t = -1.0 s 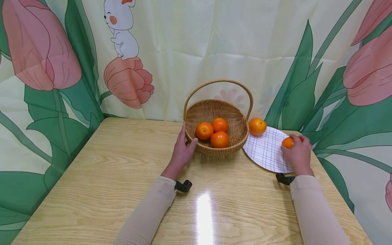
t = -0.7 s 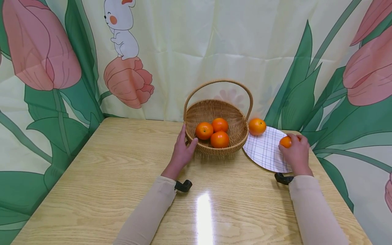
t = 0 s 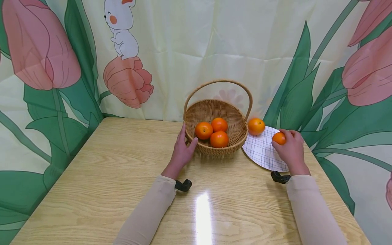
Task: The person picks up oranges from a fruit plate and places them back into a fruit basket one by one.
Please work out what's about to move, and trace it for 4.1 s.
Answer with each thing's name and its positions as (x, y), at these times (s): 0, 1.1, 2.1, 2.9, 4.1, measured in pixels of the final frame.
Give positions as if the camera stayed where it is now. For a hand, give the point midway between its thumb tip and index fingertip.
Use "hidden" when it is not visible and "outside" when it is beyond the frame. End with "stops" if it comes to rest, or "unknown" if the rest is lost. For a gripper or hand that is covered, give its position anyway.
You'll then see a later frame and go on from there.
orange: (279, 139) (271, 136) (266, 134) (259, 131) (243, 129)
right hand: (280, 136) (271, 132) (265, 130) (257, 129) (240, 129)

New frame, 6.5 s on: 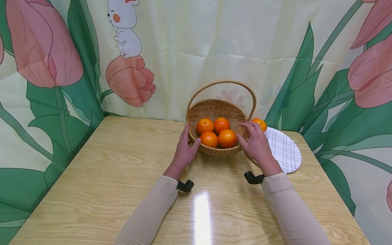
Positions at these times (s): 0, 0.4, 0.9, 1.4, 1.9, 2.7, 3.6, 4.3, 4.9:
right hand: (240, 130) (247, 129) (254, 127) (257, 126) (258, 124) (260, 125) (258, 124) stops

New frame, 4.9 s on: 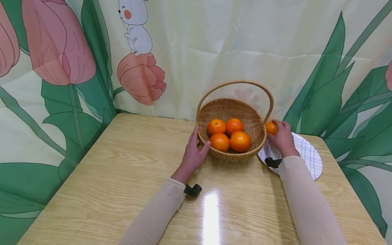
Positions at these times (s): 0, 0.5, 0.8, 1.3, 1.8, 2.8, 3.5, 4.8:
orange: (272, 128) (273, 130) (273, 132) (273, 133) (275, 135) (277, 135) (277, 134) (265, 129)
right hand: (273, 127) (275, 129) (275, 131) (274, 131) (275, 132) (280, 132) (280, 130) (268, 127)

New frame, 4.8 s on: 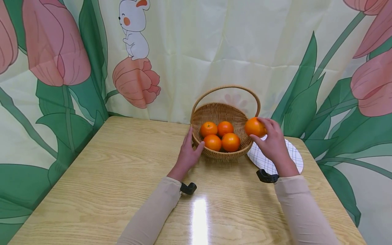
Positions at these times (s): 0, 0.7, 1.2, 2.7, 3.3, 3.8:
orange: (255, 128) (247, 126) (242, 125) (226, 126) (221, 127) (221, 126)
right hand: (257, 127) (249, 126) (243, 125) (225, 126) (221, 124) (221, 122)

